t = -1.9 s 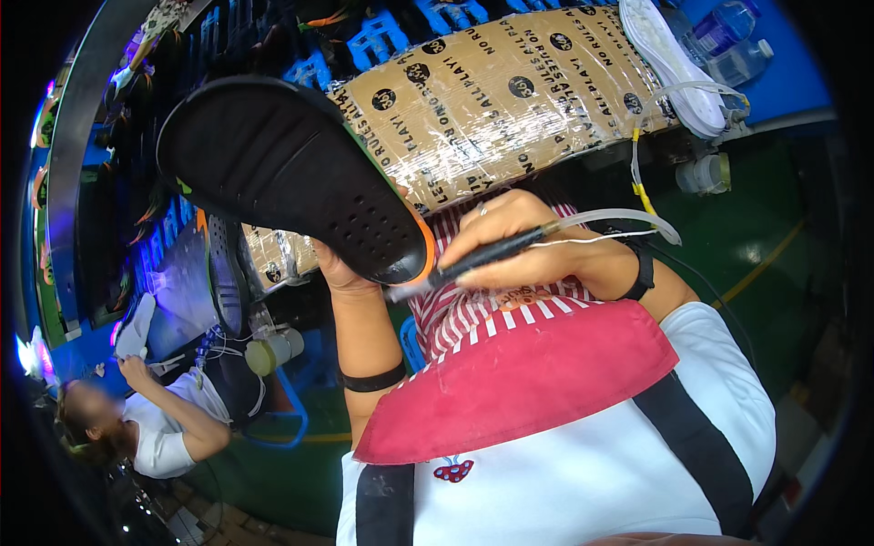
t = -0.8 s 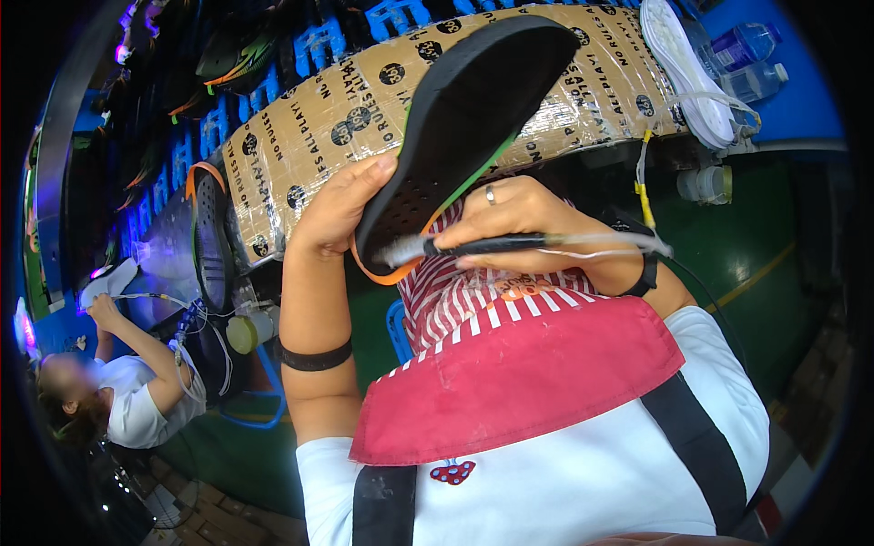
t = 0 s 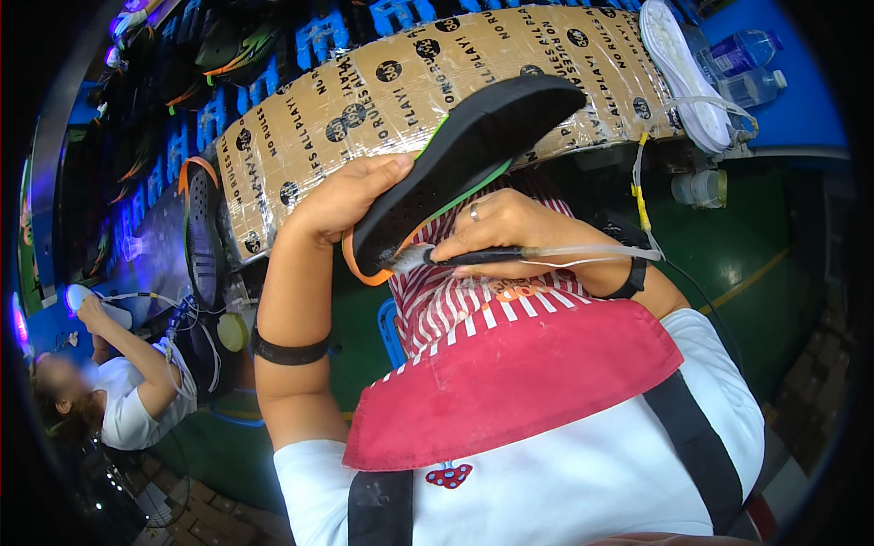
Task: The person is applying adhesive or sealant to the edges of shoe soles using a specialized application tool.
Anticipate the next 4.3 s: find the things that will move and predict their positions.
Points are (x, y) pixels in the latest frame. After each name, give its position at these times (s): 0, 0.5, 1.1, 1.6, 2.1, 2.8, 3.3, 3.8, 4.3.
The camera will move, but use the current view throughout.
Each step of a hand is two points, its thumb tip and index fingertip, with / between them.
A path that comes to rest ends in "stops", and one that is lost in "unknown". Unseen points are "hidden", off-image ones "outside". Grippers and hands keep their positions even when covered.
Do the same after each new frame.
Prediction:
glue brush with feed tube: (471, 257) (512, 168) (487, 137) (420, 147) (409, 165) (432, 130) (409, 181) (410, 224) (422, 235)
black shoe sole with orange-green trim: (453, 164) (338, 163) (389, 175) hidden hidden (403, 181) (388, 148) (369, 144) (341, 145)
left hand: (407, 158)/(431, 171) (280, 190)/(341, 143) (348, 202)/(408, 162) unknown
right hand: (464, 277)/(444, 262) (499, 183)/(485, 156) (455, 152)/(446, 131) (402, 147)/(408, 126) (405, 155)/(413, 139) (418, 140)/(430, 120) (407, 180)/(405, 159) (401, 218)/(394, 196) (404, 258)/(389, 231)

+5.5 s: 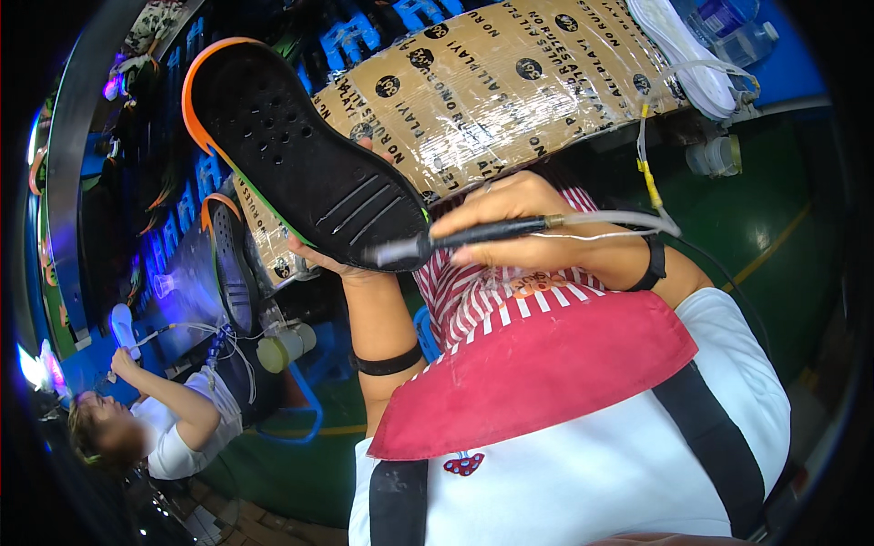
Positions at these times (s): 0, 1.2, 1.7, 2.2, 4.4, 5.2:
glue brush with feed tube: (475, 233) (487, 286) (479, 257) (481, 271) (515, 245) (504, 164)
black shoe sole with orange-green trim: (303, 161) (374, 144) (386, 148) (464, 174) (393, 210) (421, 178)
left hand: (281, 246)/(322, 148) (297, 212)/(333, 151) (290, 200)/(335, 146) (375, 167)/(411, 163) (335, 193)/(373, 184) (355, 189)/(404, 162)
right hand: (464, 269)/(439, 244) (484, 311)/(457, 298) (468, 282)/(445, 265) (476, 292)/(454, 278) (504, 259)/(486, 242) (486, 173)/(479, 149)

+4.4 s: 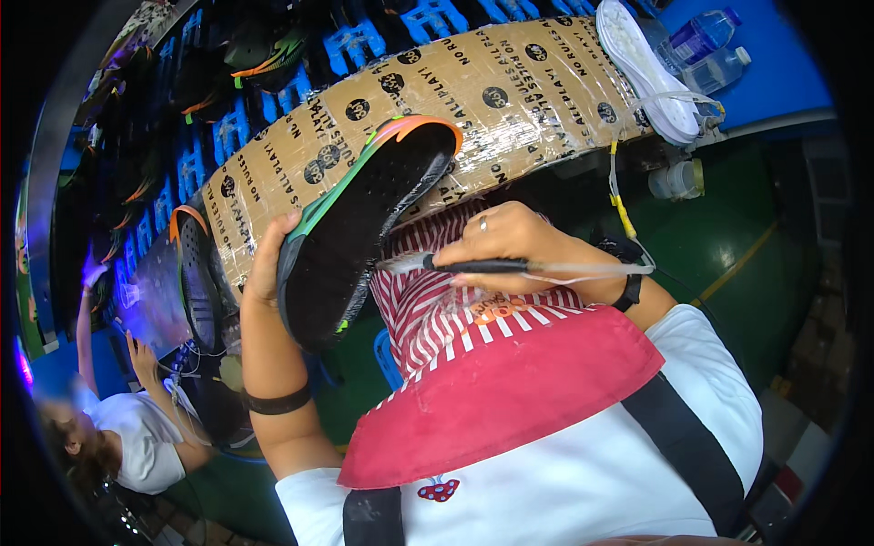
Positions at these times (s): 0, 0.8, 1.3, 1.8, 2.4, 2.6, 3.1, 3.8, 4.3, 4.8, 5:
glue brush with feed tube: (471, 265) (462, 187) (505, 140) (520, 138) (517, 142) (526, 134) (549, 135) (519, 148) (518, 156) (473, 195) (430, 197)
black shoe sole with orange-green trim: (355, 229) (383, 198) (347, 185) hidden hidden hidden hidden hidden hidden hidden hidden
black shoe sole with orange-green trim: hidden hidden hidden hidden hidden hidden hidden (342, 183) (348, 171) (368, 185) (389, 181)
left hand: (298, 211)/(336, 203) (318, 207)/(366, 182) (278, 250)/(326, 193) unknown
right hand: (460, 279)/(443, 262) (444, 195)/(439, 171) (485, 148)/(481, 126) (509, 142)/(500, 125) (511, 145)/(503, 131) (509, 140)/(502, 126) (536, 139)/(526, 124) (508, 156)/(497, 138) (512, 166)/(500, 143) (451, 201)/(445, 173) (423, 200)/(414, 174)

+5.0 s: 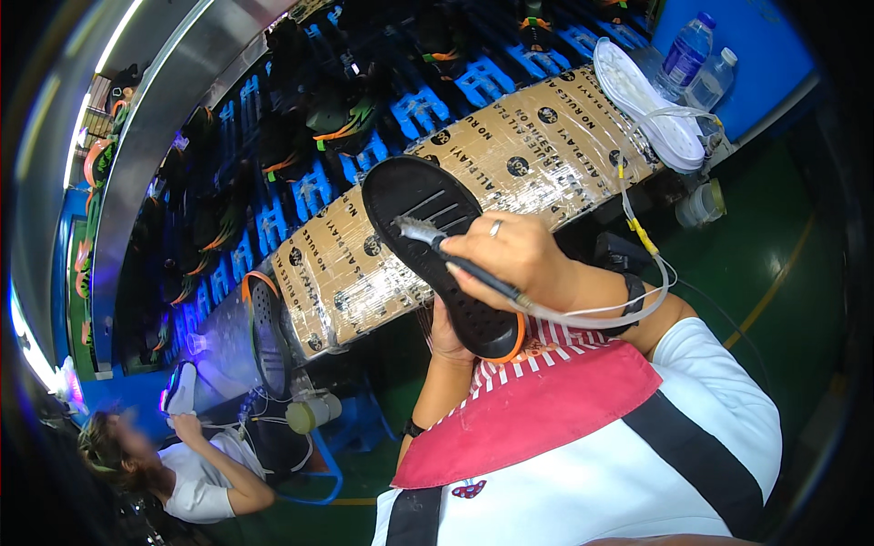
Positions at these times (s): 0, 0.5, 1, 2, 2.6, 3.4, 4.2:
glue brush with feed tube: (468, 266) (464, 298) (477, 322) (484, 288) (474, 269) (470, 317) (482, 326)
black shoe sole with orange-green trim: (440, 253) (427, 253) (406, 249) (379, 259) (415, 255) (385, 249) (351, 260)
left hand: (432, 288)/(464, 259) (421, 297)/(459, 270) (409, 297)/(438, 265) (384, 290)/(409, 256) (417, 297)/(441, 258) (395, 300)/(431, 270) (356, 299)/(386, 252)
right hand: (464, 268)/(454, 249) (466, 299)/(453, 283) (469, 317)/(459, 303) (472, 298)/(467, 278) (464, 274)/(458, 249) (458, 324)/(449, 303) (476, 344)/(461, 328)

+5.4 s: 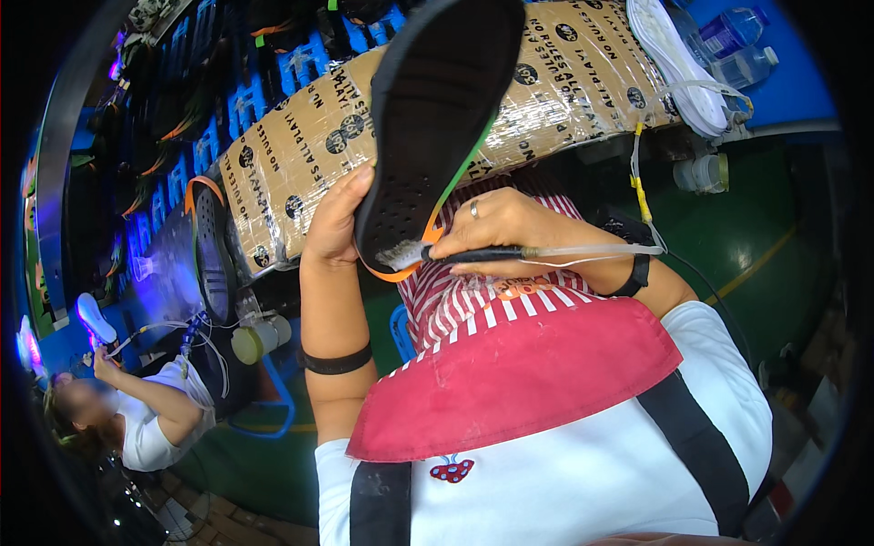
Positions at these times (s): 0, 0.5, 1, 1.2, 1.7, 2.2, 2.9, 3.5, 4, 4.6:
glue brush with feed tube: (467, 254) (467, 266) (480, 271) (483, 258) (518, 166) (494, 155) (458, 134) (443, 120) (427, 155) (411, 233)
black shoe sole with orange-green trim: (434, 134) (465, 170) (460, 184) (444, 161) (354, 172) (395, 174) (413, 183) (416, 187) (408, 180) (375, 153)
left hand: (357, 172)/(392, 157) (406, 178)/(432, 177) (407, 180)/(430, 181) (379, 167)/(409, 170) (297, 208)/(352, 158) (346, 216)/(403, 165) (369, 226)/(417, 186) (364, 232)/(410, 181) (360, 234)/(405, 173) (358, 209)/(403, 156)
right hand: (461, 273)/(440, 259) (464, 281)/(443, 271) (475, 290)/(452, 276) (481, 276)/(462, 263) (504, 186)/(489, 160) (472, 165)/(459, 149) (421, 146)/(422, 121) (421, 122)/(430, 106) (413, 161)/(416, 141) (403, 239)/(394, 219)

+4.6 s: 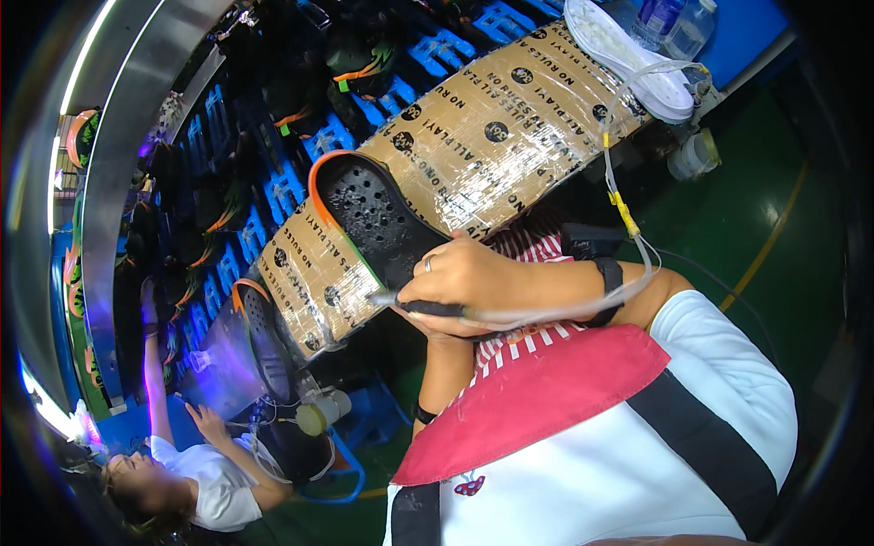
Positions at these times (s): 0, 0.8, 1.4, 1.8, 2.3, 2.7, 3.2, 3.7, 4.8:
glue brush with feed tube: (427, 306) (456, 313) (469, 312) (484, 327) (480, 314) (484, 319) (498, 320) (490, 304) (498, 197)
black shoe sole with orange-green trim: (389, 239) (348, 255) (329, 254) (351, 230) (430, 224) (451, 252) (434, 271) (418, 269) (387, 226)
left hand: (385, 290)/(414, 235) (353, 293)/(373, 233) (327, 315)/(354, 238) (312, 306)/(357, 232) (364, 252)/(402, 231) (393, 236)/(421, 235) (388, 242)/(407, 242) (368, 248)/(387, 246) (341, 275)/(388, 230)
right hand: (422, 312)/(411, 297) (448, 327)/(432, 314) (466, 337)/(446, 321) (481, 347)/(458, 336) (482, 338)/(461, 328) (485, 338)/(462, 331) (494, 331)/(474, 328) (491, 314)/(471, 310) (482, 216)/(472, 193)

